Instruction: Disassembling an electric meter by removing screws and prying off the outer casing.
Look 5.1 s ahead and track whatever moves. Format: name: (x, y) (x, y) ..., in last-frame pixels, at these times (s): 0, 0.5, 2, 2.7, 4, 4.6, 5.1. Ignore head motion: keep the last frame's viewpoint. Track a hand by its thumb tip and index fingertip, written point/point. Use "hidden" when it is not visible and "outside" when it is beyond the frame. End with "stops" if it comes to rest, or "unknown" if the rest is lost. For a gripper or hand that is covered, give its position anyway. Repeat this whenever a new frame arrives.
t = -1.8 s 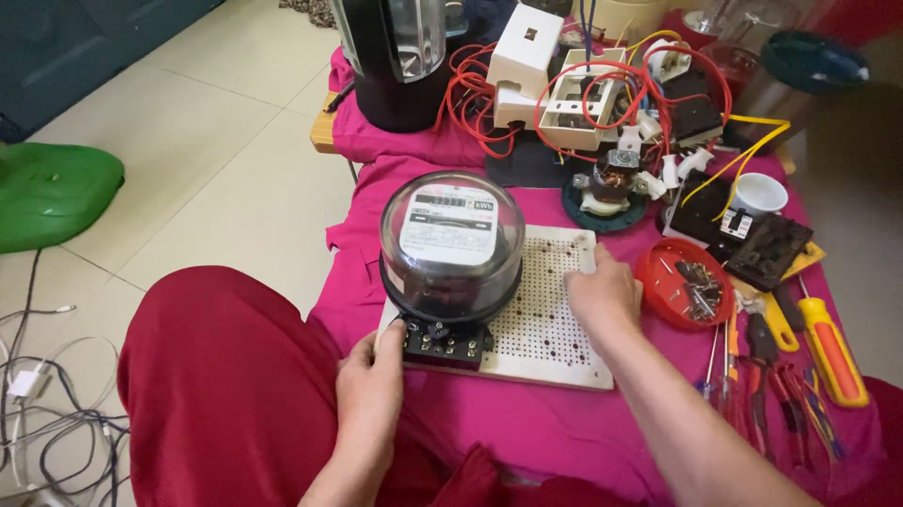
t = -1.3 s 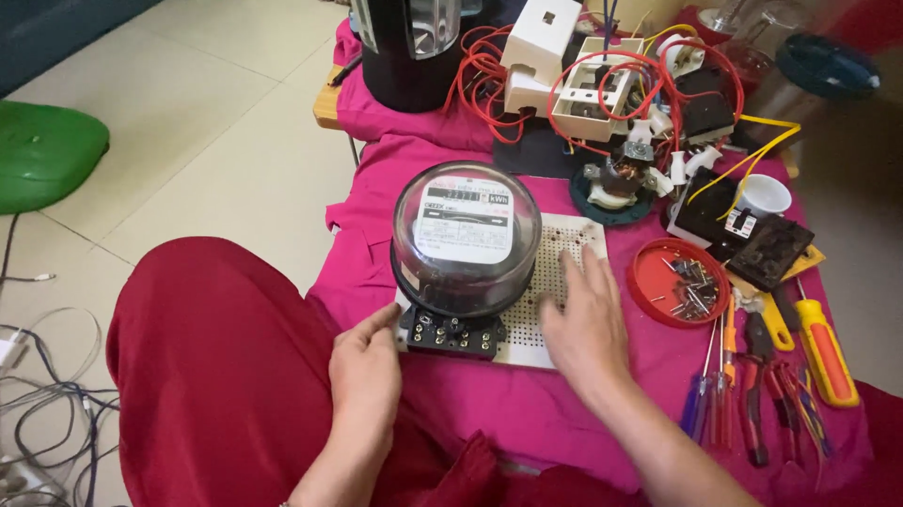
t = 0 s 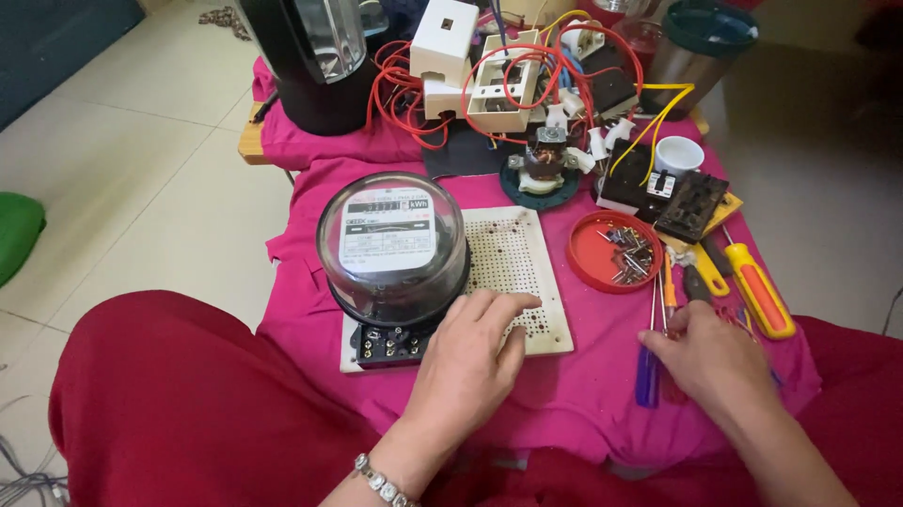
red-handled screwdriver: (667, 335) hidden (499, 235) (489, 234) (464, 254) (453, 251) (446, 290)
left hand: (517, 336)/(531, 305) (519, 349)/(537, 327) (498, 386)/(475, 337) (498, 383)/(464, 332) (469, 348)/(448, 306) (455, 320)/(456, 302) (456, 325)/(452, 309)
right hand: (644, 336)/(678, 338) (655, 283)/(617, 287) (489, 240)/(498, 227) (478, 249)/(477, 232) (462, 270)/(457, 269) (421, 244)/(421, 202) (440, 152)/(448, 247)

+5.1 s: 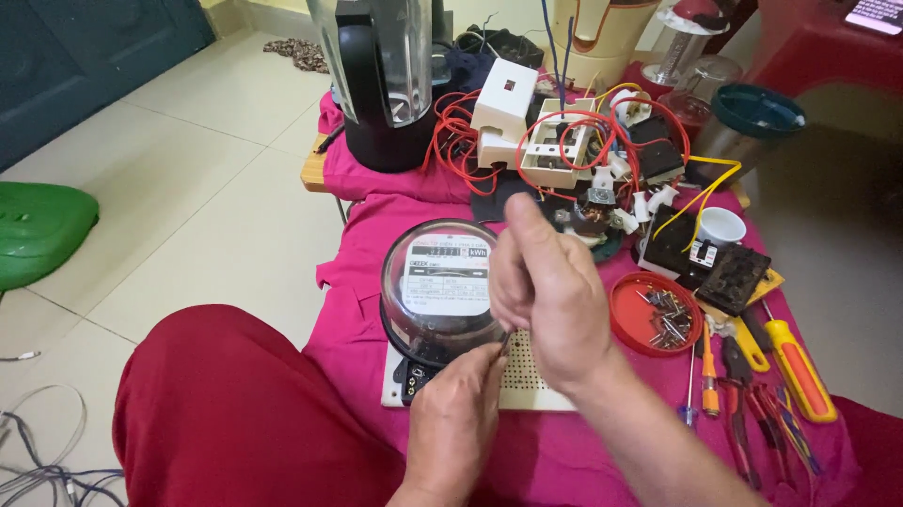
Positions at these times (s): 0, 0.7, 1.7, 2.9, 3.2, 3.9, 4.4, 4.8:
red-handled screwdriver: (506, 335) (509, 311) (503, 300) (507, 300) (515, 299) (508, 299) (509, 312) (511, 305)
right hand: (526, 210)/(523, 298) (506, 335)/(476, 289) (487, 314)/(502, 272) (514, 313)/(486, 265) (507, 314)/(515, 264) (494, 324)/(502, 257) (487, 337)/(489, 271) (490, 331)/(500, 268)

